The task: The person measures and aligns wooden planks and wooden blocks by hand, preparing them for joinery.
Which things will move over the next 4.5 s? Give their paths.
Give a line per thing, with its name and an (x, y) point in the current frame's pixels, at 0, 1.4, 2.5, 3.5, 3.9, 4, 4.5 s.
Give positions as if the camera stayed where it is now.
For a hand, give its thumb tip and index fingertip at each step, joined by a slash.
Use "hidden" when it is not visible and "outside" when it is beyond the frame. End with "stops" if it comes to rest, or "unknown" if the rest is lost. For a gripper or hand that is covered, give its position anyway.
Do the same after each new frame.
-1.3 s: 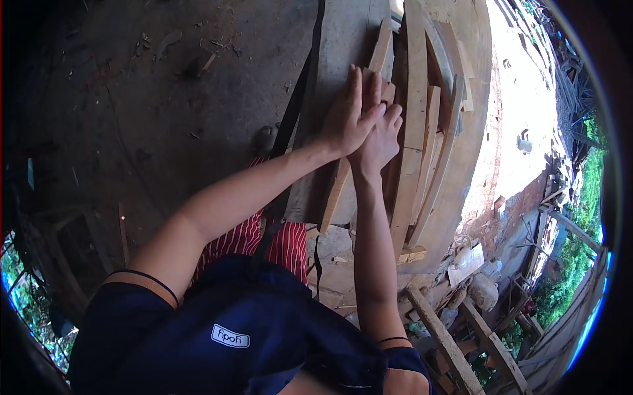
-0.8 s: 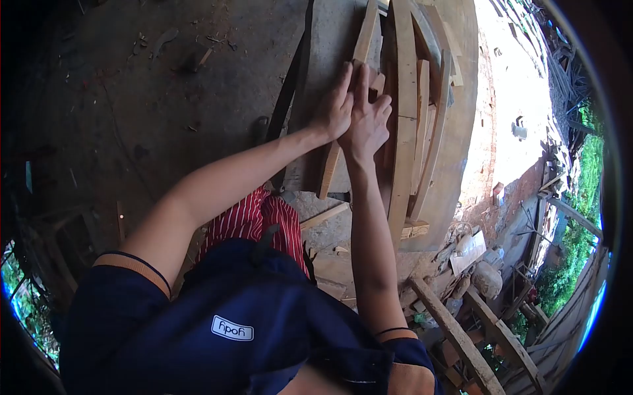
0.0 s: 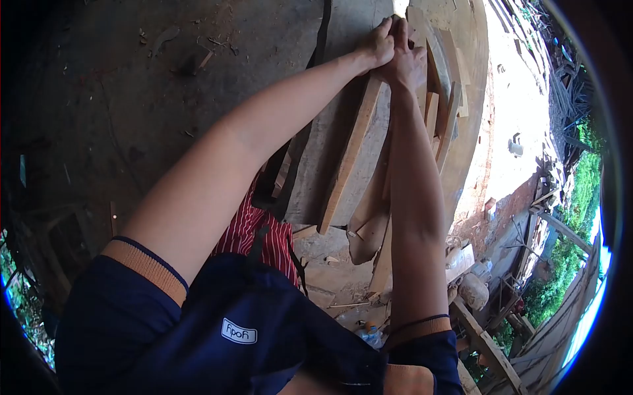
small wooden hand plane: (400, 36) (379, 119) (395, 26) (400, 45) (396, 52) (383, 94) (359, 157)
left hand: (390, 40)/(386, 20) (357, 128)/(359, 101) (382, 31)/(385, 16) (386, 54)/(385, 35) (382, 59)/(388, 42) (364, 106)/(367, 81) (337, 173)/(340, 142)
right hand: (378, 51)/(401, 23) (356, 136)/(377, 104) (376, 45)/(394, 13) (380, 63)/(402, 33) (380, 67)/(397, 39) (363, 114)/(381, 79) (341, 174)/(355, 140)

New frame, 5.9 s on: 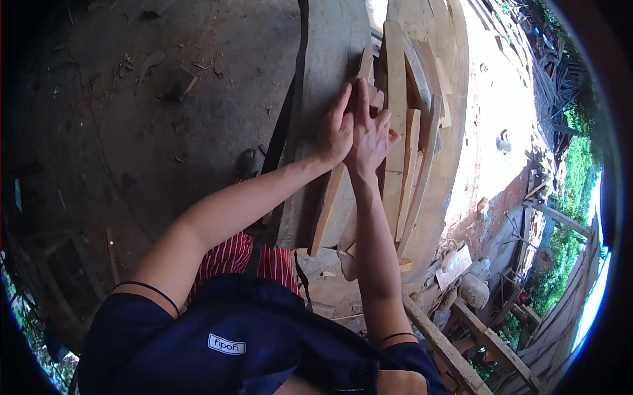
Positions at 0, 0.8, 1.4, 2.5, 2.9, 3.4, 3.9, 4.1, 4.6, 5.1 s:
small wooden hand plane: (370, 100) (329, 236) (372, 62) (346, 202) (385, 48) (340, 201) (342, 244) stops
narrow light wooden strip: (344, 150) (344, 150) (344, 150) (344, 150) (344, 150) (344, 150) (338, 143) (332, 151) (337, 173) (329, 162)
left hand: (349, 112)/(348, 85) (312, 252)/(311, 225) (354, 73)/(351, 49) (330, 218)/(325, 187) (376, 55)/(372, 36) (324, 215)/(320, 186) (324, 221)/(313, 195) (315, 225)/(302, 193) (336, 257)/(314, 214) (313, 226)/(315, 227)
right hand: (352, 114)/(365, 83) (316, 248)/(326, 225) (354, 78)/(365, 46) (328, 216)/(345, 185) (363, 63)/(385, 36) (324, 217)/(336, 190) (324, 253)/(354, 235) stops

